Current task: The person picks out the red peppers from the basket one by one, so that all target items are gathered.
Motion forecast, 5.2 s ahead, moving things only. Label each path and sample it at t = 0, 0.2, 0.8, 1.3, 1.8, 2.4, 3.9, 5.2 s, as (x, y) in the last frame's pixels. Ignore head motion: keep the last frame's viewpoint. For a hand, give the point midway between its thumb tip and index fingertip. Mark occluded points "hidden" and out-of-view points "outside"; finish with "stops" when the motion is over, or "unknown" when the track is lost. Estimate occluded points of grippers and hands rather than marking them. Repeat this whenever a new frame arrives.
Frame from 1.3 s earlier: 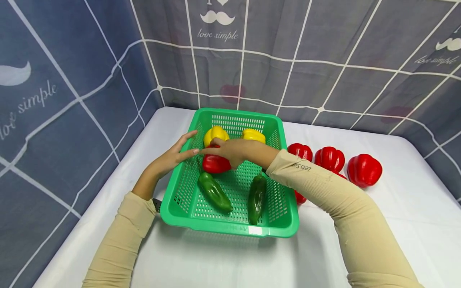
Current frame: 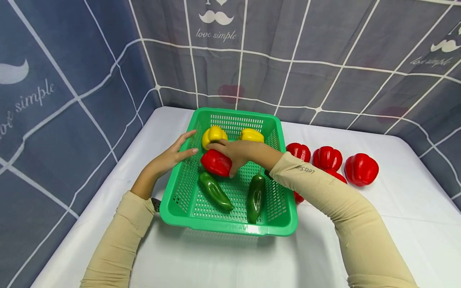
red bell pepper: (217, 163) (217, 163) (218, 162) (219, 160) (223, 156) (239, 153) (284, 143) (322, 153)
right hand: (215, 162) (215, 162) (216, 162) (218, 159) (223, 156) (238, 153) (286, 144) (327, 155)

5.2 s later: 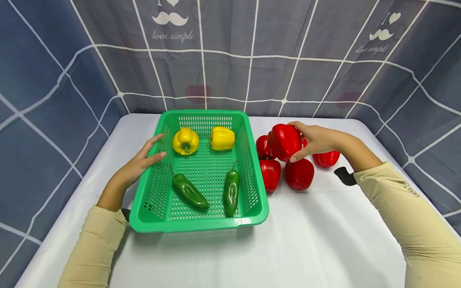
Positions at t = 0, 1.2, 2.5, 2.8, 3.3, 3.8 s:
red bell pepper: (285, 142) (334, 167) (329, 177) stops
right hand: (289, 144) (339, 170) (332, 179) (332, 180) (333, 179) (338, 178)

